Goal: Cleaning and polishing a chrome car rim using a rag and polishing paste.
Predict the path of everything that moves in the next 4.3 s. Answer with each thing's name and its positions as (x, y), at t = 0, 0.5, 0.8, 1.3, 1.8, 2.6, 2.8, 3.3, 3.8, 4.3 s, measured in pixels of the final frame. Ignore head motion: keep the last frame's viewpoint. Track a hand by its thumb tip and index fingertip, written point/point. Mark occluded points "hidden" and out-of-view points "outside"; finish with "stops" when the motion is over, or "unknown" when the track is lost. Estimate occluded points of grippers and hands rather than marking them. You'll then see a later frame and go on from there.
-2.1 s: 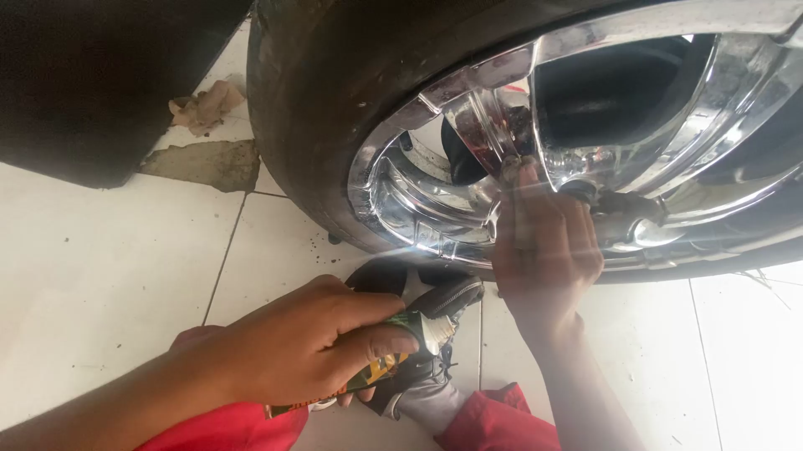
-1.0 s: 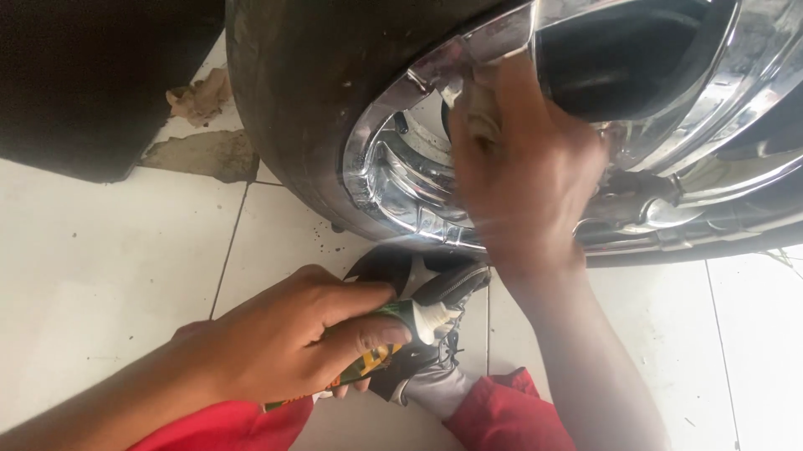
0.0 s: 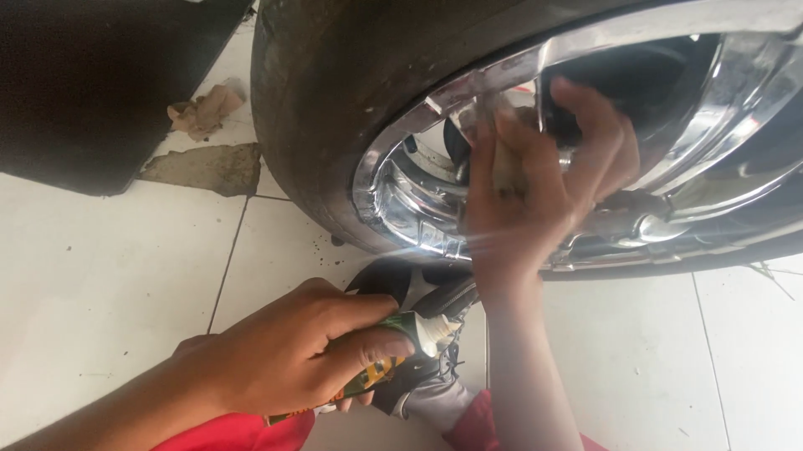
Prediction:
green and yellow polishing paste tube: (374, 368) (366, 376) (357, 376) (359, 369) (358, 367) (399, 379) (392, 378) (366, 378) (307, 352) (322, 351)
dirty beige rag: (506, 163) (502, 139) (505, 164) (508, 193) (510, 197) (448, 146) (439, 151) (463, 166) (419, 162) (407, 149)
left hand: (405, 341)/(389, 365) (396, 350)/(401, 360) (383, 350)/(402, 350) (381, 345)/(389, 347) (377, 342)/(383, 350) (423, 348)/(420, 366) (418, 350)/(422, 361) (388, 340)/(396, 347) (324, 322)/(324, 343) (338, 307)/(339, 337)
right hand: (481, 126)/(491, 125) (472, 113)/(488, 112) (479, 150)/(492, 138) (493, 174)/(504, 171) (504, 184)/(514, 192) (451, 123)/(459, 111) (443, 146)/(441, 136) (443, 160)/(463, 148) (407, 143)/(425, 120) (393, 158)/(422, 112)

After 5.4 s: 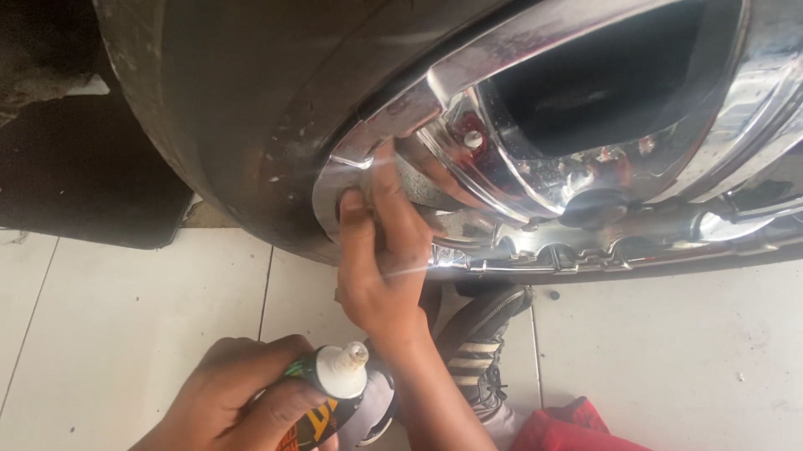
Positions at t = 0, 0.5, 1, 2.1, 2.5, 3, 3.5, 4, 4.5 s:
green and yellow polishing paste tube: (316, 413) (350, 387) (366, 398) (372, 394) (329, 370) (315, 354) (326, 361) (332, 376) (328, 375)
dirty beige rag: (370, 194) (415, 293) (439, 384) (413, 346) (364, 340) (345, 327) (360, 333) (371, 334) (365, 328)
left hand: (311, 382)/(314, 381) (363, 355)/(373, 363) (373, 375)/(389, 358) (357, 357)/(394, 318) (306, 317)/(356, 336) (284, 308)/(341, 323) (301, 318)/(353, 336) (312, 324)/(358, 349) (311, 324)/(360, 337)
right hand: (359, 205)/(377, 145) (419, 344)/(406, 314) (407, 404)/(422, 347) (456, 388)/(485, 270) (410, 369)/(463, 210) (380, 256)/(398, 134) (409, 235)/(440, 130) (441, 260)/(438, 171) (491, 232)/(440, 198)

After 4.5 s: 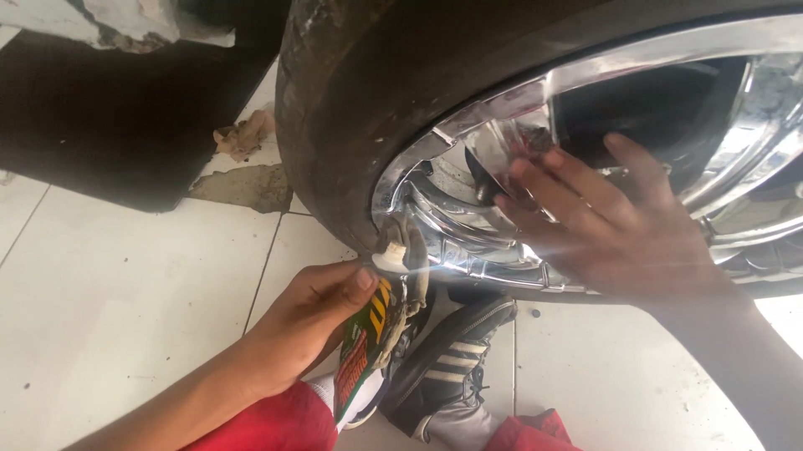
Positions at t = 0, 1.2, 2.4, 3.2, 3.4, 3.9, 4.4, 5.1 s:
dirty beige rag: (406, 291) (417, 275) (407, 291) (420, 293) (421, 293) (418, 292) (418, 290) (404, 297)
right hand: (520, 231)/(492, 190) (485, 194)/(482, 127) (541, 273)/(571, 216) (482, 193)/(491, 129) (481, 178)/(502, 125) (499, 178)/(568, 93) (508, 171)/(538, 101) (485, 203)/(466, 172)

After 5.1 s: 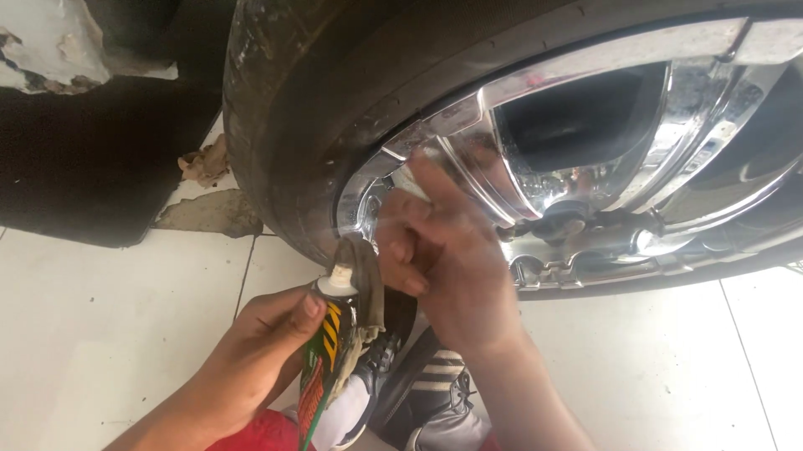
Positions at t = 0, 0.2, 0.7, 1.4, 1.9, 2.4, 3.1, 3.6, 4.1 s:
green and yellow polishing paste tube: (326, 345) (322, 344) (321, 344) (311, 338) (303, 336) (314, 336) (305, 337) (313, 337) (317, 340)
dirty beige rag: (365, 307) (362, 307) (362, 304) (348, 311) (336, 306) (348, 306) (339, 313) (349, 316) (351, 313)
left hand: (311, 298)/(354, 324) (306, 294)/(349, 321) (304, 292)/(336, 327) (298, 290)/(337, 315) (282, 287)/(317, 313) (294, 288)/(342, 304) (285, 291)/(321, 324) (294, 290)/(331, 309) (298, 288)/(347, 309)
right hand: (424, 207)/(408, 178) (448, 195)/(425, 162) (532, 148)/(478, 128) (422, 199)/(470, 115) (403, 213)/(423, 127) (377, 231)/(408, 150) (424, 185)/(463, 121) (416, 193)/(451, 122) (383, 206)/(419, 131)

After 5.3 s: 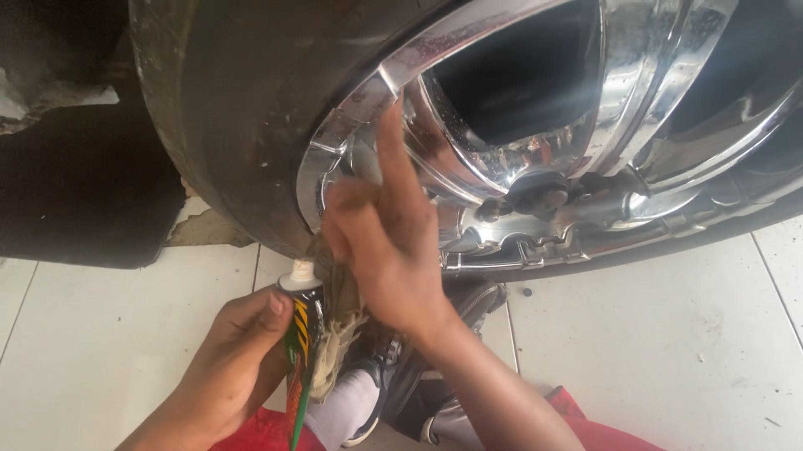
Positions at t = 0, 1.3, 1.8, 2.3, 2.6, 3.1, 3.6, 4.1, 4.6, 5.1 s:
green and yellow polishing paste tube: (301, 345) (310, 341) (314, 340) (331, 369) (322, 350) (288, 341) (297, 334) (309, 333) (324, 346) (319, 347)
dirty beige rag: (336, 319) (349, 311) (351, 302) (374, 293) (415, 282) (425, 151) (427, 136) (415, 114) (392, 130) (400, 139)
left hand: (274, 298)/(320, 313) (286, 291)/(329, 314) (291, 290)/(339, 307) (329, 324)/(371, 289) (304, 300)/(354, 273) (261, 300)/(315, 287) (271, 293)/(316, 301) (284, 289)/(322, 291) (307, 309)/(349, 293) (301, 312)/(346, 291)
right hand: (349, 210)/(395, 106) (360, 196)/(377, 107) (354, 224)/(356, 140) (390, 311)/(362, 289) (441, 252)/(447, 239) (411, 128)/(411, 108) (407, 115)/(420, 81) (411, 136)/(400, 101) (402, 155)/(402, 86) (419, 165)/(407, 91)

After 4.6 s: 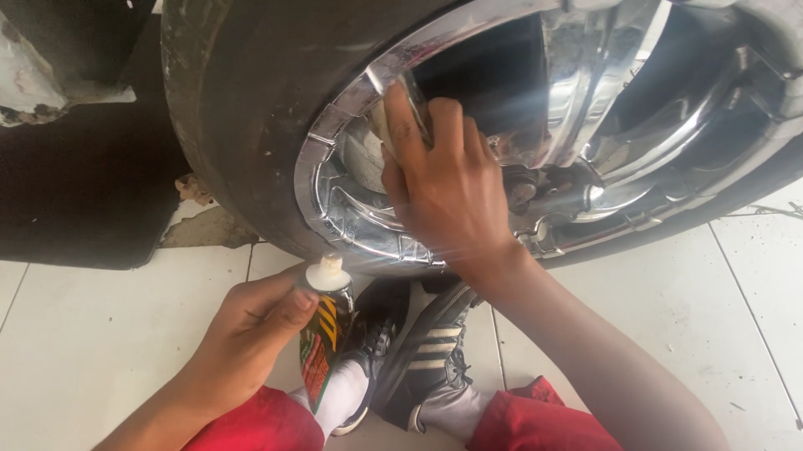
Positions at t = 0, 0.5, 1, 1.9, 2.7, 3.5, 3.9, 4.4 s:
green and yellow polishing paste tube: (324, 328) (319, 330) (334, 337) (326, 339) (329, 342) (329, 339) (318, 343) (281, 334)
dirty beige rag: (384, 125) (392, 134) (375, 155) (364, 168) (374, 167) (403, 143) (380, 156) (356, 174)
left hand: (308, 292)/(346, 280) (302, 296)/(343, 279) (321, 301)/(348, 279) (313, 302)/(353, 280) (314, 306)/(353, 297) (314, 304)/(344, 295) (302, 306)/(343, 302) (248, 297)/(300, 316)
right hand: (393, 149)/(392, 84) (409, 158)/(396, 89) (370, 141)/(376, 111) (396, 97)/(408, 40) (408, 98)/(413, 90) (417, 138)/(402, 87) (372, 177)/(359, 141) (358, 155)/(363, 124)

